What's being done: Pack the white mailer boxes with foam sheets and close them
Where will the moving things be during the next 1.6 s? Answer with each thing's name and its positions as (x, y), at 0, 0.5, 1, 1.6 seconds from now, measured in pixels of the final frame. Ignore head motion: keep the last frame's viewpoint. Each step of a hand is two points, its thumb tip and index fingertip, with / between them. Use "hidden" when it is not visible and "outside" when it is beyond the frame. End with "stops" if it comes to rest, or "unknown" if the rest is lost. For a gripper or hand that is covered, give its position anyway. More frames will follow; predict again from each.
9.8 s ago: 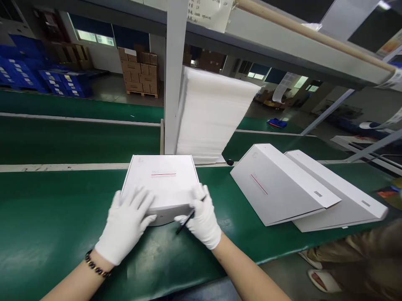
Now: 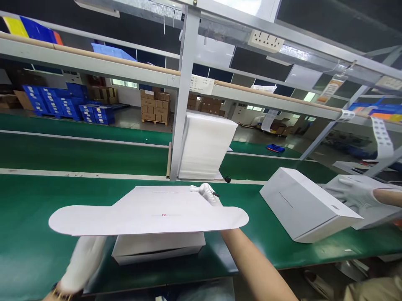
white mailer box: (160, 224) (163, 221) (165, 231) (169, 195)
black pen: hidden (201, 196) (192, 211) (185, 208)
right hand: (206, 186)/(204, 195) (189, 198)/(197, 196) (184, 220)/(181, 210) (181, 219)/(182, 202)

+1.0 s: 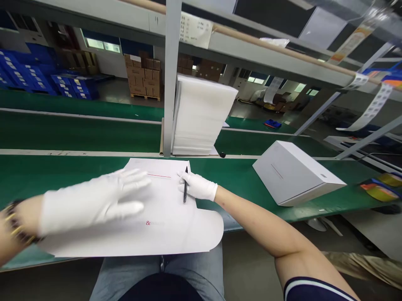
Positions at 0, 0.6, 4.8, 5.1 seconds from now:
white mailer box: (158, 203) (162, 171) (246, 180) (276, 174)
black pen: (185, 185) (179, 182) (227, 182) (281, 181)
left hand: (137, 199)/(141, 179) (152, 190)/(155, 171) (214, 214)/(218, 198) (190, 197)/(189, 185)
right hand: (177, 193)/(174, 184) (175, 192)/(175, 177) (233, 178)/(234, 164) (281, 165)/(280, 159)

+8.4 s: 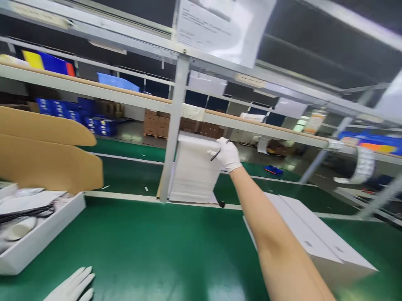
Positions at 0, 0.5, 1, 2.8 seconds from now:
white mailer box: (36, 219) (36, 219) (96, 219) (148, 229)
white foam sheet: (200, 140) (207, 134) (224, 190) (147, 234)
black pen: (217, 154) (222, 146) (208, 247) (161, 275)
right hand: (207, 150)/(215, 142) (221, 140)/(228, 139) (201, 223)/(207, 233) (158, 270)/(156, 249)

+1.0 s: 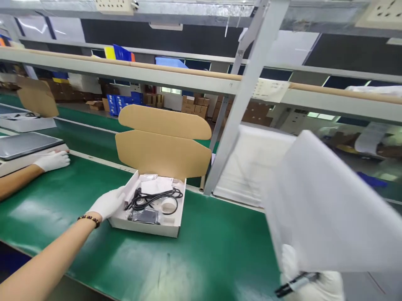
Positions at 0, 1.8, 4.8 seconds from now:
white mailer box: (153, 201) (205, 229) (203, 262)
white foam sheet: (327, 209) (200, 230) hidden
black pen: (296, 284) (220, 283) (226, 267)
right hand: (279, 245)/(289, 260) (215, 276)/(211, 250) (210, 288)/(214, 241)

